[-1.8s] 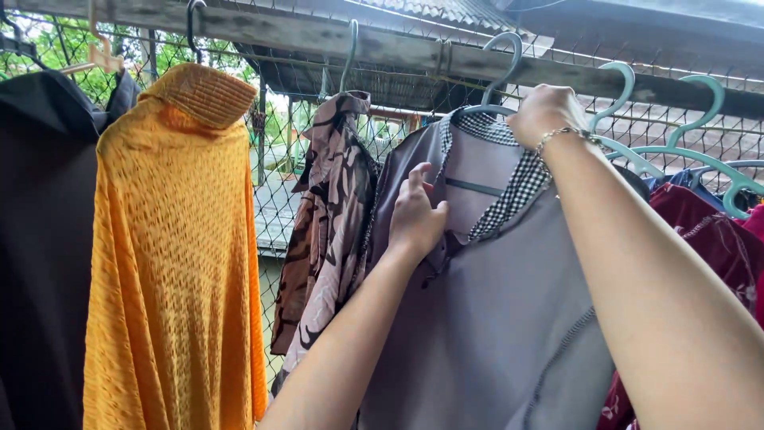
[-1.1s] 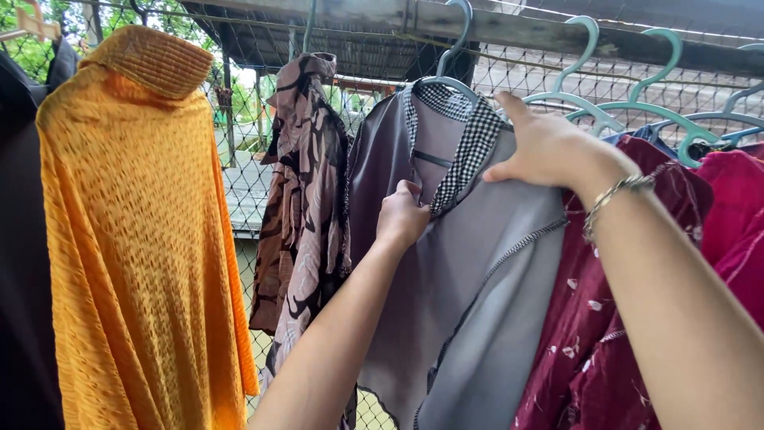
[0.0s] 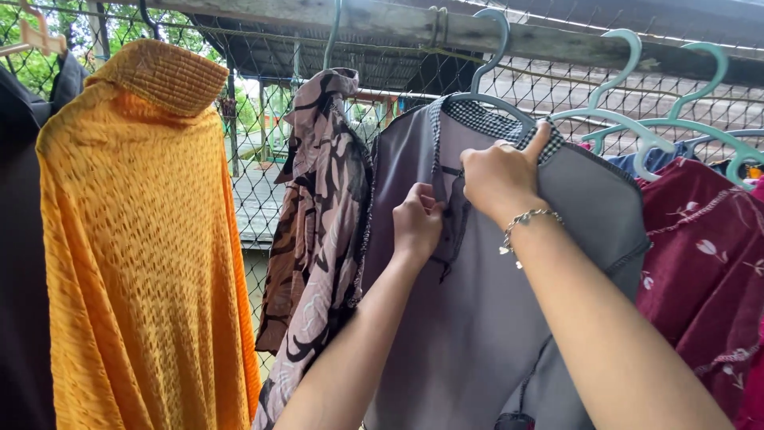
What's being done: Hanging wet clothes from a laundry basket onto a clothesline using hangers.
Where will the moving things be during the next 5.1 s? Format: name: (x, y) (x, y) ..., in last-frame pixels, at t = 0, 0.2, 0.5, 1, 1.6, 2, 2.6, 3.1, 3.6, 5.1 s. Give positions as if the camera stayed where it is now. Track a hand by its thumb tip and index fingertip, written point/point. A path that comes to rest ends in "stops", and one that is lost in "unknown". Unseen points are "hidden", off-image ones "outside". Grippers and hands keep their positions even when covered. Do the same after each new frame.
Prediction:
grey checked-collar shirt on hanger: (495, 281) (488, 280) (497, 280) (519, 276) (504, 279) (514, 277) (514, 277) (509, 276) (516, 281) (498, 290)
left hand: (436, 202)/(430, 192) (442, 214)/(432, 195) (447, 217)/(438, 175) (448, 201)/(446, 192) (442, 209)/(439, 205) (444, 212)/(439, 199) (442, 213)/(444, 190) (444, 231)/(434, 209) (445, 210)/(438, 214) (434, 219)/(422, 196)
right hand: (480, 171)/(469, 177) (469, 186)/(461, 180) (468, 194)/(455, 200) (454, 227)/(460, 219) (450, 224)/(456, 222) (449, 226)/(456, 227) (456, 223)/(460, 227) (454, 225)/(455, 222) (452, 224)/(457, 226) (456, 214)/(447, 209)

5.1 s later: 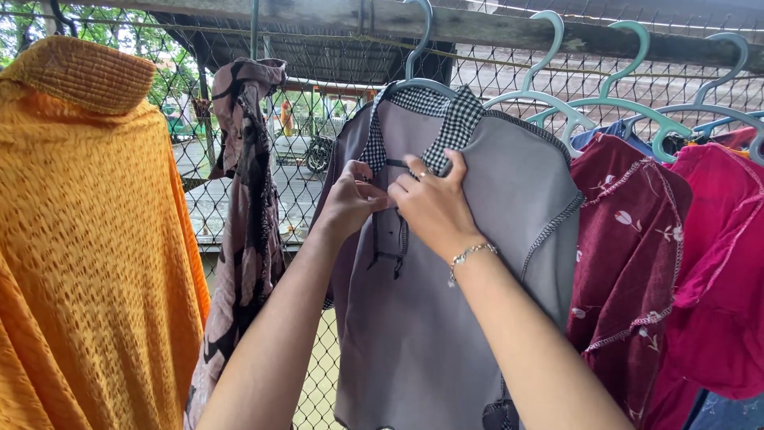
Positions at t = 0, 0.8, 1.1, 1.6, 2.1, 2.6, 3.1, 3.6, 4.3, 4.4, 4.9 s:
grey checked-collar shirt on hanger: (442, 269) (449, 268) (447, 269) (443, 273) (432, 278) (423, 265) (441, 266) (523, 208) stops
pink and black floral shirt on hanger: (245, 233) (245, 233) (245, 233) (245, 233) (245, 233) (245, 233) (245, 233) (245, 233) (339, 231) (348, 234) (431, 226)
left hand: (389, 202)/(377, 180) (386, 195)/(371, 176) (387, 200)/(380, 181) (382, 200)/(382, 198) (389, 196)/(394, 179) (402, 192)/(379, 169) (393, 196)/(374, 172) (385, 74)/(371, 48) (335, 77)/(326, 81) (356, 84)/(341, 79) (443, 115)/(415, 88)
right hand: (406, 196)/(397, 191) (398, 201)/(400, 198) (399, 203)/(403, 201) (401, 200)/(397, 198) (409, 155)/(402, 125) (442, 131)/(442, 98) (449, 144)/(446, 109) (432, 79)/(442, 64) (345, 78)/(349, 89) (372, 79)/(381, 86) (457, 91)/(457, 93)

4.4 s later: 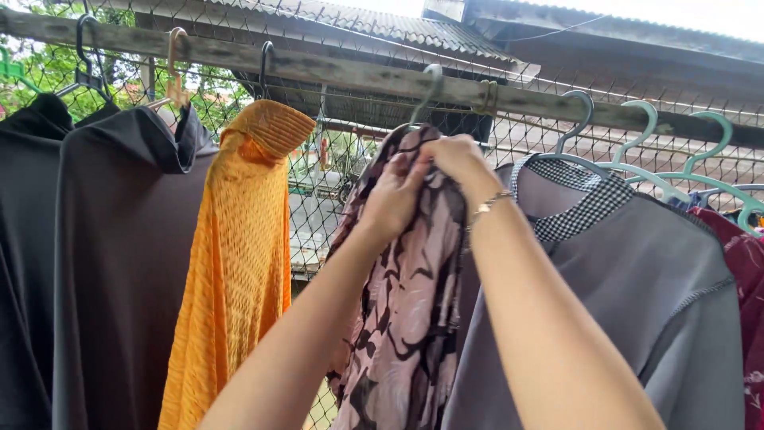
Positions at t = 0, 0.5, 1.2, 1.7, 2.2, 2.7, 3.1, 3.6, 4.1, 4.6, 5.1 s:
pink and black floral shirt on hanger: (406, 293) (483, 289) (499, 267) stops
orange knit top on hanger: (239, 263) (239, 263) (239, 263) (283, 313) (378, 284) (391, 281) (256, 310) stops
dark grey hijab on peach hanger: (122, 269) (122, 269) (122, 269) (122, 269) (122, 269) (122, 269) (8, 388) outside (66, 327) (64, 322) (160, 306)
left hand: (420, 163)/(401, 156) (494, 192)/(466, 166) (343, 136)/(337, 114) (333, 187)/(327, 187) (437, 187)/(418, 186) (389, 166)/(376, 162) (243, 149)/(197, 122) (203, 159)/(158, 118) (202, 189)/(162, 133) (187, 179)/(163, 133) (288, 193)/(254, 134)
right hand: (424, 155)/(429, 160) (498, 168)/(496, 169) (371, 114)/(383, 122) (311, 156)/(322, 158) (397, 164)/(402, 172) (399, 161)/(436, 170) (239, 143)/(250, 159) (170, 136)/(173, 151) (197, 147)/(203, 163) (190, 132)/(194, 150) (267, 132)/(270, 142)

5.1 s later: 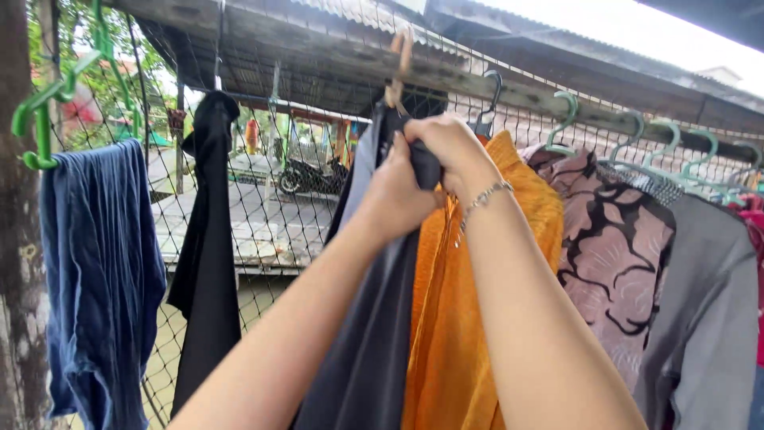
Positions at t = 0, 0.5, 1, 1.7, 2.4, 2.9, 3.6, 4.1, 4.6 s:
dark grey hijab on peach hanger: (370, 299) (390, 288) (364, 297) (364, 350) stops
black hijab on hanger: (209, 257) (209, 257) (209, 257) (209, 257) (209, 257) (209, 257) (209, 257) (198, 283) (273, 276)
left hand: (440, 191)/(391, 131) (449, 221)/(407, 149) (443, 216)/(387, 149) (619, 264)/(607, 200) (598, 284)/(563, 241) (526, 208)/(500, 211) (208, 127)/(164, 88) (266, 152)/(252, 132) (323, 166)/(299, 137)
right hand: (407, 130)/(407, 140) (423, 140)/(424, 143) (419, 139)/(415, 156) (649, 240)/(628, 246) (655, 280)/(644, 287) (616, 184)/(620, 207) (293, 104)/(301, 115) (251, 121)/(256, 125) (298, 136)/(302, 144)

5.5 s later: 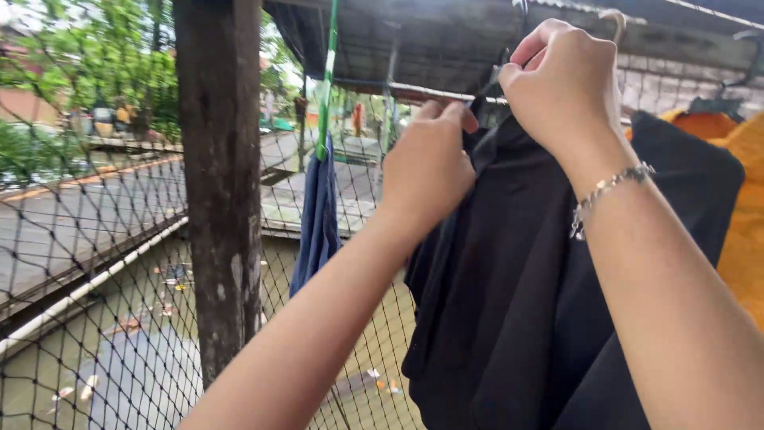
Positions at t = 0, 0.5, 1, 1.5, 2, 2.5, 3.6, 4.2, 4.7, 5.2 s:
black hijab on hanger: (489, 287) (516, 349) hidden hidden hidden hidden hidden hidden hidden hidden
left hand: (450, 152)/(459, 127) outside outside outside outside outside outside unknown
right hand: (512, 71)/(523, 68) outside unknown

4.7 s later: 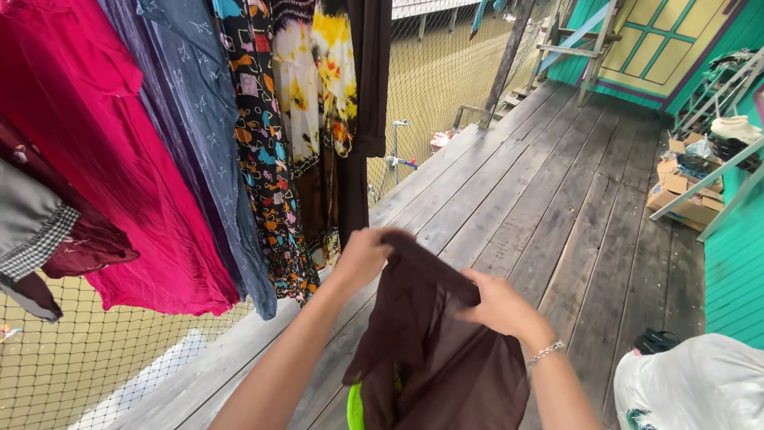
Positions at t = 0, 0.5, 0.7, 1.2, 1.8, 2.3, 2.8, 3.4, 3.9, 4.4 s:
sheer brown scarf: (430, 346) (379, 323) (377, 328) (408, 298) (395, 287) (389, 262) (401, 320) (418, 297) (399, 297) (403, 304)
left hand: (389, 249)/(403, 234) (316, 168)/(310, 173) (293, 230)/(289, 192) (214, 167)/(227, 155) (230, 116)/(228, 112) (174, 117)/(174, 117) (421, 191)/(424, 190) (325, 232)/(326, 223) (382, 184)/(407, 168) (439, 204)/(452, 200)
right hand: (462, 308)/(462, 271) (504, 311)/(502, 300) (543, 300)/(538, 289) (615, 268)/(606, 253) (595, 264)/(588, 254) (629, 221)/(629, 217) (424, 224)/(419, 220) (495, 208)/(488, 207) (472, 266)/(447, 253) (460, 226)/(452, 212)

